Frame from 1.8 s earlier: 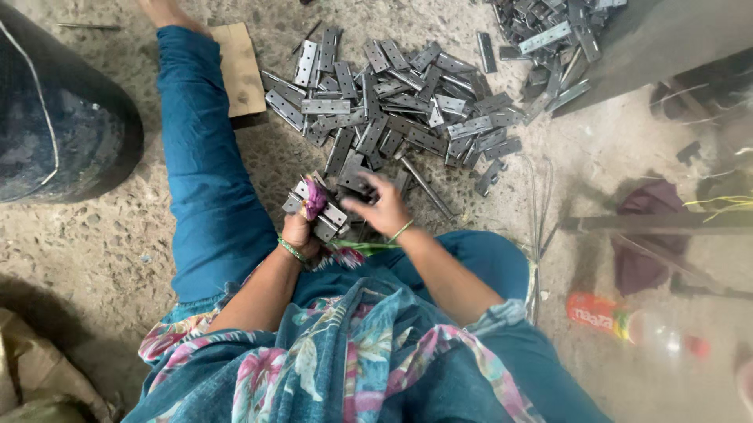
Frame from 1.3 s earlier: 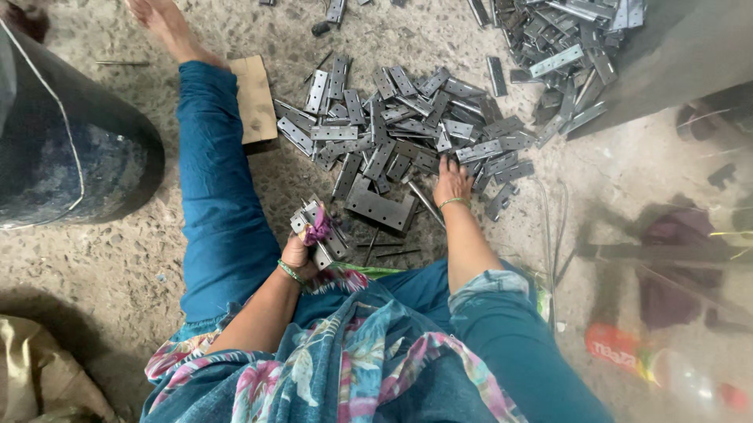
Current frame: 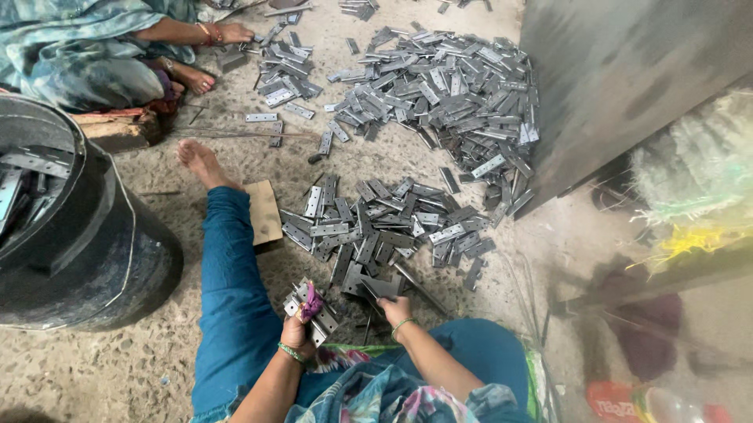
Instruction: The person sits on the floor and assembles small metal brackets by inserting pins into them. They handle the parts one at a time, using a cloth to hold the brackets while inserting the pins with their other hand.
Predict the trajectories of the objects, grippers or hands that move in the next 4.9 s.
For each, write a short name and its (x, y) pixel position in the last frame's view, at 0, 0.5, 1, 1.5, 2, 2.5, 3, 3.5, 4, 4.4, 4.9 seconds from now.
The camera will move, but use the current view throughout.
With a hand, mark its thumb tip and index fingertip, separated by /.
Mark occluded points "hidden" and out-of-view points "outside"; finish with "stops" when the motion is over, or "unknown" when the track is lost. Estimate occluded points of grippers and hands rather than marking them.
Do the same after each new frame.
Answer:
stack of metal hinges: (312, 313) (316, 314) (312, 317) (362, 288) (366, 293) (369, 294) (367, 292) (355, 302) (142, 261) hidden hidden
long steel bolt: (421, 289) (421, 289) (400, 277) (415, 279) (371, 283) (363, 292) (377, 275) (417, 278) (412, 273) (421, 283) (421, 283)
metal hinge: (374, 294) (361, 283) hidden hidden hidden hidden hidden hidden hidden hidden hidden
left hand: (311, 303)/(315, 295) (294, 304)/(305, 294) (320, 317)/(320, 309) (371, 289)/(361, 270) (376, 298)/(368, 278) (378, 297)/(368, 278) (375, 296)/(368, 278) (366, 305)/(357, 289) (192, 242)/(169, 231) (218, 158)/(204, 141) (224, 141)/(206, 126)
right hand: (374, 293)/(374, 293) (372, 281)/(377, 276) (393, 301)/(398, 289) (433, 297)/(438, 292) (396, 306)/(401, 306) (390, 309)/(395, 312) (395, 307)/(396, 312) (436, 293)/(443, 282) (414, 282)/(425, 273) (392, 277)/(402, 264) (365, 267)/(386, 245)

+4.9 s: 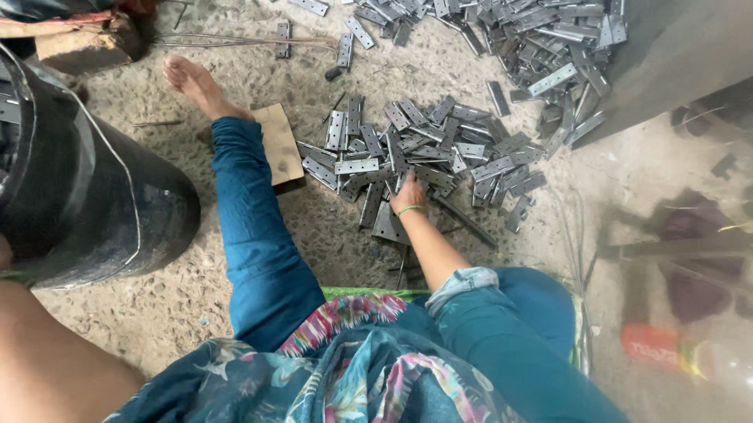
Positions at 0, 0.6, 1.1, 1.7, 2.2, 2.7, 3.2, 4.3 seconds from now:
metal hinge: hidden hidden hidden (376, 191) (390, 182) hidden hidden hidden
left hand: (218, 48)/(191, 26) outside (362, 228)/(352, 202) (346, 230)/(338, 217) (345, 224)/(339, 213) (344, 221)/(339, 208) (347, 231)/(343, 221) (346, 233)/(340, 222)
right hand: (392, 194)/(415, 169) (416, 204)/(414, 207) (402, 212)/(416, 198) (372, 205)/(387, 186) (396, 179)/(393, 183) (407, 199)/(408, 201) (403, 214)/(415, 198) (384, 193)/(379, 196)

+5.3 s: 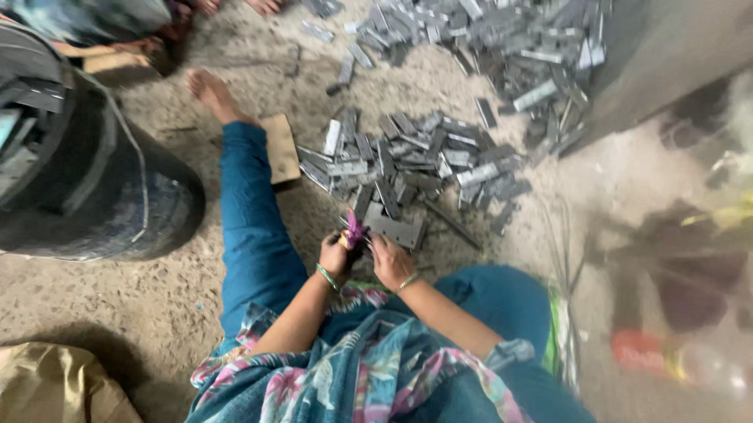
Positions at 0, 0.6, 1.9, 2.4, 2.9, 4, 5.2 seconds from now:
stack of metal hinges: (354, 235) (336, 250) (329, 247) (335, 243) (338, 240) (330, 254) (330, 260)
metal hinge: hidden hidden (449, 186) (391, 221) (405, 199) hidden hidden
left hand: (354, 233)/(355, 227) (330, 250)/(331, 239) (321, 238)/(327, 231) (327, 229)/(330, 224) (329, 224)/(334, 221) (330, 250)/(332, 239) (327, 253)/(331, 246)
right hand: (375, 247)/(373, 232) (425, 213)/(432, 203) (452, 189)/(451, 179) (386, 219)/(383, 224) (408, 213)/(403, 219) (419, 221)/(426, 214) (463, 190)/(455, 185)

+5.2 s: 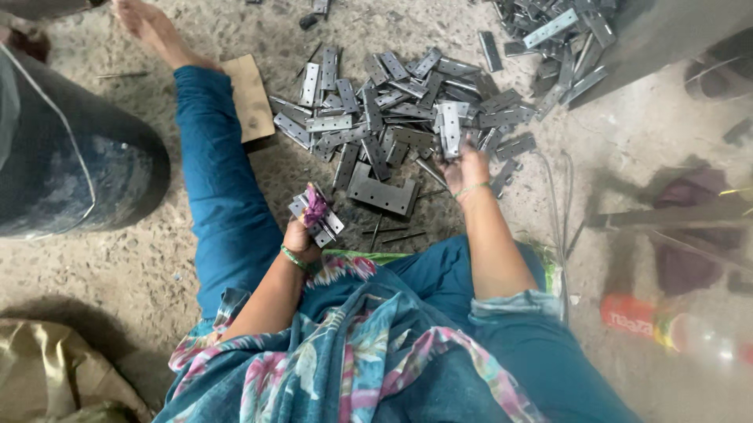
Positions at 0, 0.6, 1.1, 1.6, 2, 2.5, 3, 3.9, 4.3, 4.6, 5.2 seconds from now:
stack of metal hinges: (316, 217) (315, 202) (333, 202) (318, 215) (311, 217) (311, 216) (316, 206) (332, 202) (345, 205) (336, 205) (319, 221)
metal hinge: (449, 129) (387, 170) hidden hidden hidden hidden hidden hidden hidden hidden hidden
metal hinge: hidden (490, 145) (490, 145) (490, 145) (490, 144) (490, 147) (390, 176) hidden hidden hidden hidden
left hand: (313, 211)/(316, 203) (302, 188)/(315, 183) (336, 192)/(336, 182) (298, 197)/(312, 195) (308, 210)/(310, 201) (307, 211)/(307, 201) (310, 195)/(311, 188) (343, 196)/(337, 186) (347, 204)/(344, 190) (306, 193)/(326, 187) (298, 205)/(317, 206)
right hand: (462, 139)/(452, 133) (392, 179)/(395, 176) (357, 201)/(361, 199) (366, 217)/(367, 210) (448, 160)/(475, 151) (480, 149)/(473, 151) (403, 173)/(396, 182) (359, 207)/(361, 195) (373, 198)/(365, 200) (381, 193)/(379, 189) (456, 153)/(472, 147)

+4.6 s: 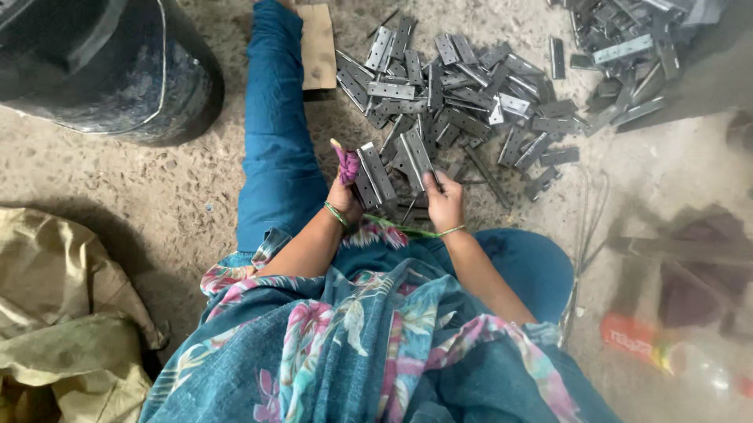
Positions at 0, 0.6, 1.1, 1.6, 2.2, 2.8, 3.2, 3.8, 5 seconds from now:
stack of metal hinges: (374, 176) (352, 189) (347, 178) (335, 164) (349, 163) (356, 162) (357, 163) (355, 157) (377, 161)
metal hinge: hidden hidden (523, 153) (516, 128) (429, 158) (438, 147) (440, 161) (426, 159) (403, 173)
left hand: (349, 158)/(366, 157) (335, 168)/(353, 173) (342, 166)/(346, 157) (330, 155)/(337, 145) (348, 147)/(352, 142) (349, 151)/(358, 140) (350, 150)/(358, 144) (367, 156)/(361, 143) (380, 157)/(371, 138)
right hand: (421, 174)/(418, 170) (497, 154)/(513, 152) (503, 158)/(546, 159) (512, 128)/(509, 130) (428, 153)/(417, 160) (438, 158)/(430, 164) (439, 154)/(432, 164) (422, 164)/(419, 169) (417, 179)/(406, 176)

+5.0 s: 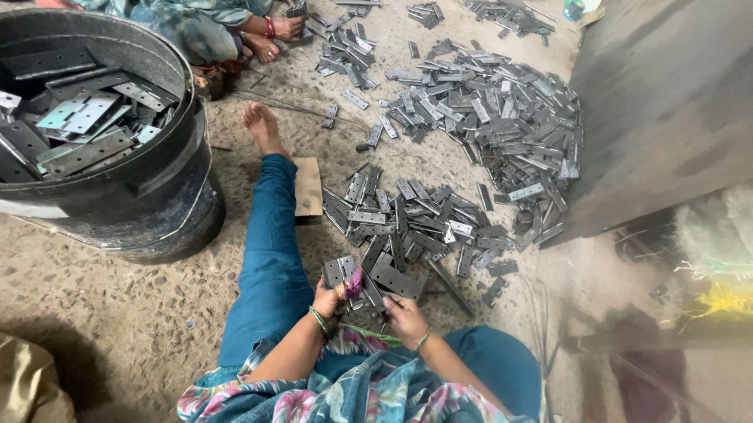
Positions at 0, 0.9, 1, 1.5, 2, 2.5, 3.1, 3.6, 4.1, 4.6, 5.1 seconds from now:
stack of metal hinges: (349, 282) (334, 280) (333, 281) (333, 278) (330, 277) (346, 285) (349, 287) (354, 282) (343, 266) (340, 276) (329, 279)
metal hinge: (373, 293) (396, 270) (400, 270) (396, 275) (398, 276) (370, 302) hidden hidden hidden hidden hidden
left hand: (352, 278)/(344, 262) (340, 277)/(332, 263) (340, 278)/(332, 264) (340, 272)/(333, 261) (340, 273)/(334, 266) (356, 287)/(346, 270) (356, 288)/(349, 270) (363, 284)/(354, 266) (328, 269)/(341, 255) (337, 267)/(344, 264) (333, 273)/(339, 265)
right hand: (386, 297)/(375, 295) (398, 282)/(390, 286) (397, 284)/(392, 287) (398, 282)/(393, 288) (399, 283)/(393, 293) (371, 306)/(369, 297) (372, 306)/(370, 299) (384, 288)/(384, 288) (356, 341)/(333, 295) (454, 260)/(460, 236) (414, 297)/(418, 283)

